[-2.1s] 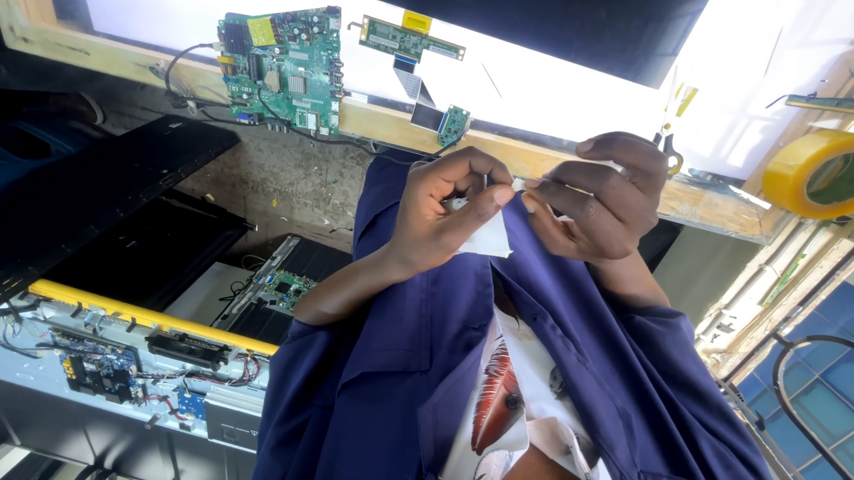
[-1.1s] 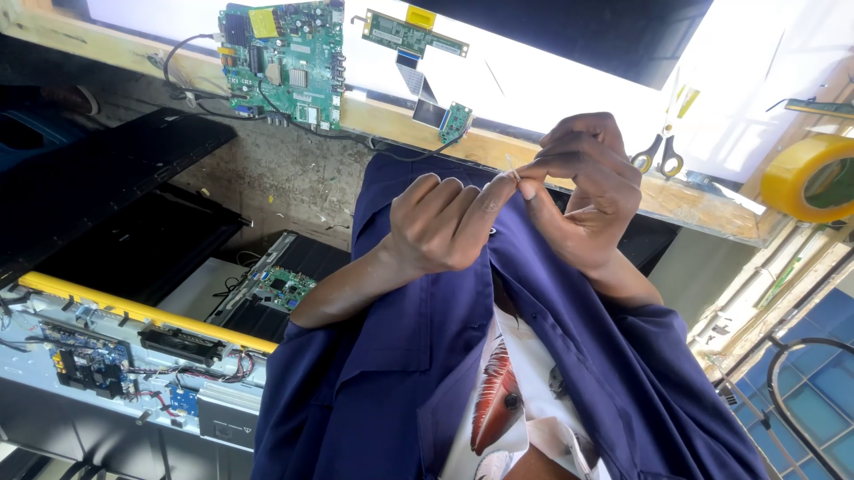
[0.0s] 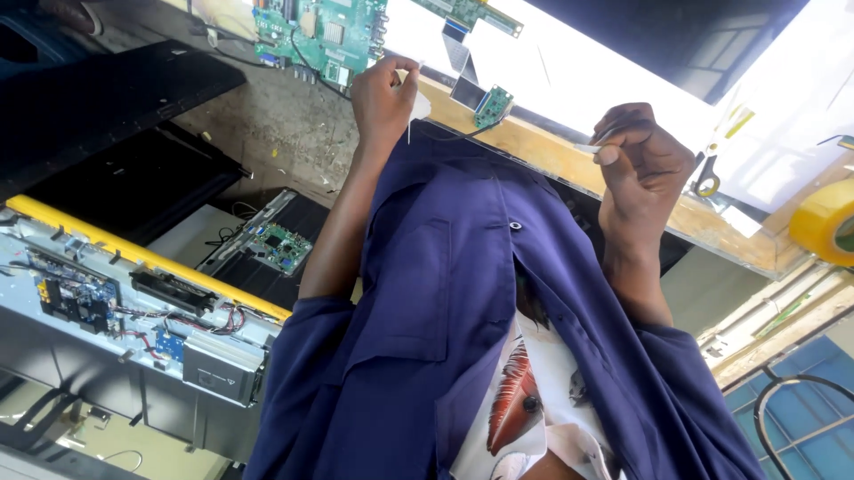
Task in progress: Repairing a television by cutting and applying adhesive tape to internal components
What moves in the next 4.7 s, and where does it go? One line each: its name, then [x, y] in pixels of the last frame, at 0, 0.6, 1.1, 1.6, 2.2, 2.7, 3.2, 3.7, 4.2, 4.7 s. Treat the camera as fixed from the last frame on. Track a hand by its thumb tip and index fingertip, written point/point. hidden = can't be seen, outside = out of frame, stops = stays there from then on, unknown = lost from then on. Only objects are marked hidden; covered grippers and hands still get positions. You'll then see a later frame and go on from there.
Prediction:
white tape backing sheet: [418, 105] hidden hidden [474, 169] [456, 132] hidden hidden hidden hidden hidden
small translucent tape strip: [584, 148] [567, 146] [524, 160] [512, 155] [488, 121] [511, 35] [502, 25] [500, 24] [500, 23] hidden
left hand: [416, 69]/[418, 72] [408, 70]/[404, 69] [483, 159]/[517, 156] [491, 152]/[501, 151] [472, 116]/[480, 113] [456, 1]/outside outside outside/[471, 1] [487, 1]/outside outside
right hand: [599, 143]/[602, 153] [574, 140]/[577, 152] [532, 156]/[530, 166] [521, 162]/[517, 144] [486, 123]/[502, 120] [517, 31]/[517, 44] [507, 24]/[508, 33] [501, 21]/[504, 31] [499, 21]/[501, 26] [505, 34]/[502, 32]

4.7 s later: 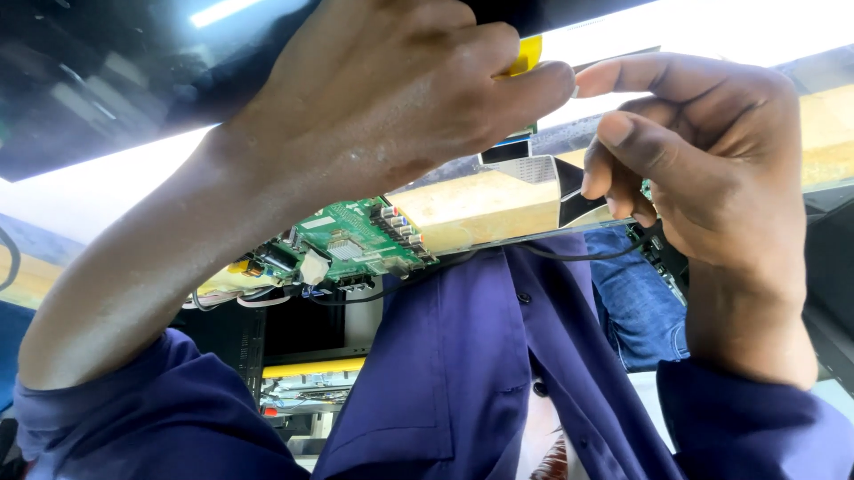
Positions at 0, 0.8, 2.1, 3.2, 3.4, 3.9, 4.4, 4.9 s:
white tape backing sheet: hidden hidden hidden hidden hidden [524, 228] [513, 296] hidden
small translucent tape strip: hidden hidden hidden hidden [563, 113] [592, 167] [615, 176] [600, 112]
left hand: [476, 54]/[483, 98] [462, 43]/[476, 98] [533, 63]/[480, 90] [475, 67]/[497, 90] [460, 66]/[485, 96] [554, 126]/[526, 159] [577, 232]/[614, 185] [449, 86]/[547, 54]
right hand: [602, 111]/[581, 87] [614, 113]/[582, 83] [555, 94]/[583, 95] [555, 97]/[567, 104] [560, 114]/[569, 117] [626, 160]/[651, 121] [610, 201]/[592, 165] [604, 113]/[610, 132]

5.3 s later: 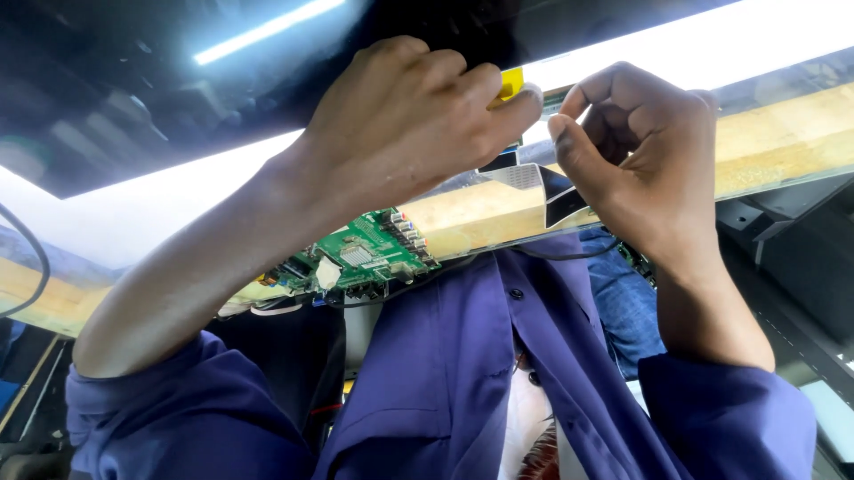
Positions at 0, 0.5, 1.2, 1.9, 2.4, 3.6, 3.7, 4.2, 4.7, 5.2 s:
small translucent tape strip: [548, 116] hidden hidden hidden hidden hidden hidden hidden [530, 96] [529, 97]
left hand: [466, 94]/[488, 112] [468, 91]/[516, 97] [469, 89]/[530, 82] [471, 92]/[540, 80] [470, 93]/[539, 81] [484, 85]/[473, 123] [486, 89]/[466, 126] [495, 112]/[458, 133] [500, 105]/[455, 132] [482, 107]/[482, 98]
right hand: [548, 114]/[566, 133] [548, 111]/[557, 117] [554, 106]/[563, 116] [554, 106]/[563, 117] [550, 110]/[556, 115] [532, 95]/[550, 116] [531, 94]/[549, 115] [532, 95]/[548, 116] [542, 105]/[548, 118] [545, 97]/[555, 119]

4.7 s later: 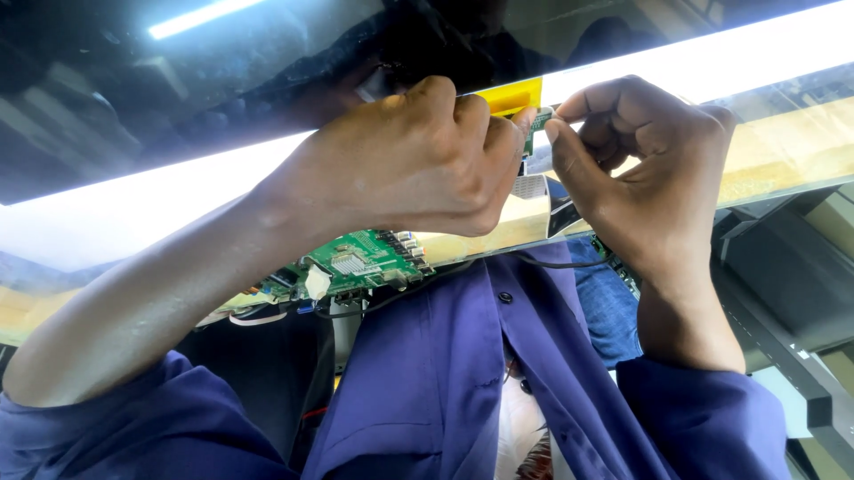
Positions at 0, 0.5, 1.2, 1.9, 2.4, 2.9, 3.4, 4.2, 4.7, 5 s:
white tape backing sheet: hidden hidden hidden hidden hidden hidden hidden hidden [593, 398] outside
left hand: [514, 119]/[464, 144] [497, 121]/[495, 111] [501, 127]/[487, 118] [496, 123]/[506, 111] [517, 116]/[473, 137] [518, 119]/[467, 147] [512, 119]/[482, 128] [505, 158]/[526, 142] [636, 459]/[646, 361] outside
right hand: [554, 119]/[561, 133] [559, 111]/[568, 134] [560, 108]/[570, 136] [568, 110]/[579, 140] [566, 104]/[594, 148] [556, 99]/[614, 149] [540, 105]/[609, 144] [541, 107]/[606, 145] [590, 393]/[601, 363] outside

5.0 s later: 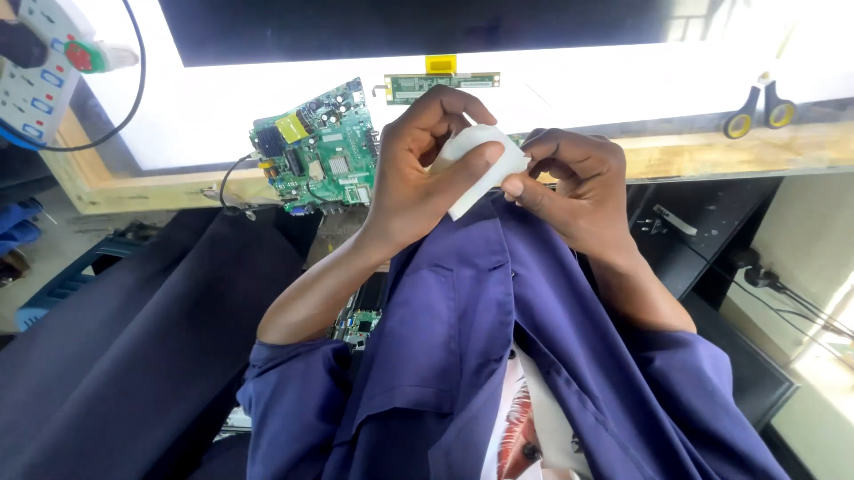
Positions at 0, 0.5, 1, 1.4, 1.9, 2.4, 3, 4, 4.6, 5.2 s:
white tape backing sheet: [483, 163] [552, 225] [574, 197] [596, 196] [627, 178] [620, 247] [614, 283] [624, 282] [610, 272] [619, 287]
left hand: [498, 144]/[488, 129] [535, 219]/[534, 191] [551, 200]/[553, 169] [575, 199]/[566, 163] [640, 269]/[617, 217] [605, 234]/[615, 229] [626, 264]/[634, 262] [621, 263]/[637, 273] [642, 275]/[666, 277] [644, 290]/[649, 276]
right hand: [504, 181]/[517, 178] [591, 227]/[592, 219] [655, 213]/[608, 200] [603, 236]/[599, 230] [639, 203]/[636, 216] [625, 254]/[641, 235] [628, 242]/[629, 238] [638, 235]/[640, 240] [637, 238]/[629, 243] [633, 239]/[623, 245]

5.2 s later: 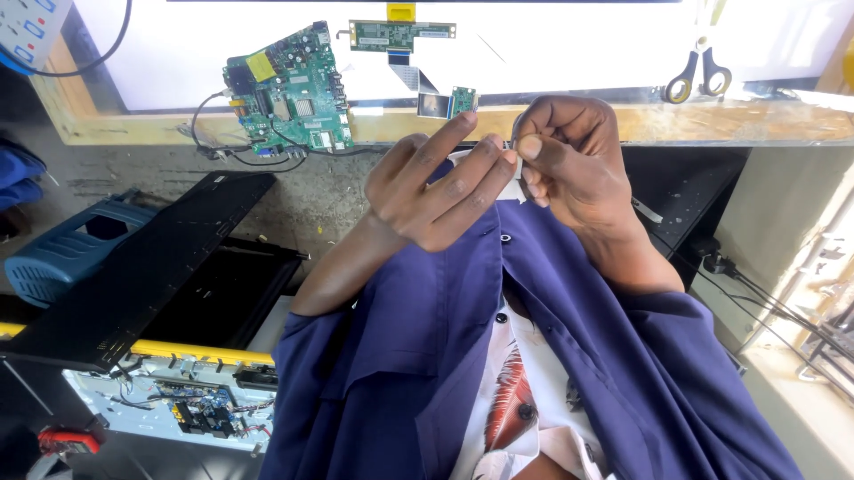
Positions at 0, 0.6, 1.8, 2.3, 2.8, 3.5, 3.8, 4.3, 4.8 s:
white tape backing sheet: [502, 181] [502, 187] [504, 206] [497, 197] [500, 184] [511, 200] [506, 186] [513, 173] [507, 171]
left hand: [501, 158]/[516, 156] [493, 160]/[503, 162] [504, 172]/[502, 170] [473, 180]/[492, 178] [507, 177]/[517, 167] [512, 155]/[520, 156] [499, 150]/[508, 151] [500, 143]/[514, 140] [509, 146]/[484, 140]
right hand: [523, 144]/[522, 158] [517, 144]/[511, 153] [517, 150]/[514, 160] [524, 149]/[520, 157] [524, 137]/[522, 149] [528, 136]/[515, 154] [547, 122]/[515, 132] [520, 148]/[532, 155] [525, 149]/[532, 149]

